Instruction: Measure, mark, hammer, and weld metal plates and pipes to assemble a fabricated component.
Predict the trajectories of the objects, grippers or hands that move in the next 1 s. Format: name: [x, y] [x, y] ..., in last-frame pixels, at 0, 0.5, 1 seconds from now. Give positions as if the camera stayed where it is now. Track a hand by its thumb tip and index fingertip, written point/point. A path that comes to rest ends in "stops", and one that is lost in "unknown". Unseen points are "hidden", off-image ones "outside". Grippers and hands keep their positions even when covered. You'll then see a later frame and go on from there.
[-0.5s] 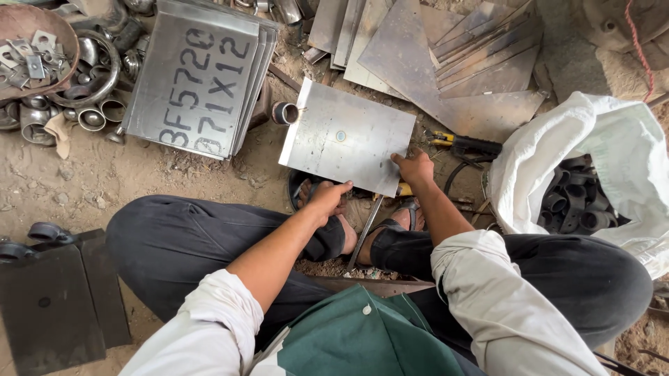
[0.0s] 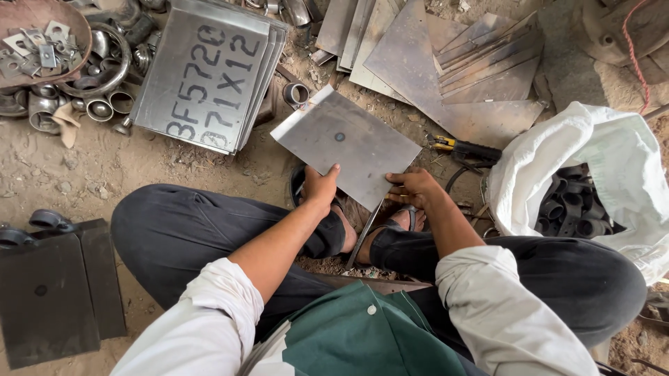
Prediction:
metal plate with attached pipe collar: [346, 145] [351, 146] [361, 173]
left hand: [337, 166]/[320, 168] [326, 156]/[321, 150] [331, 170]/[330, 165]
right hand: [387, 175]/[392, 177] [378, 175]/[390, 178] [363, 216]/[367, 219]

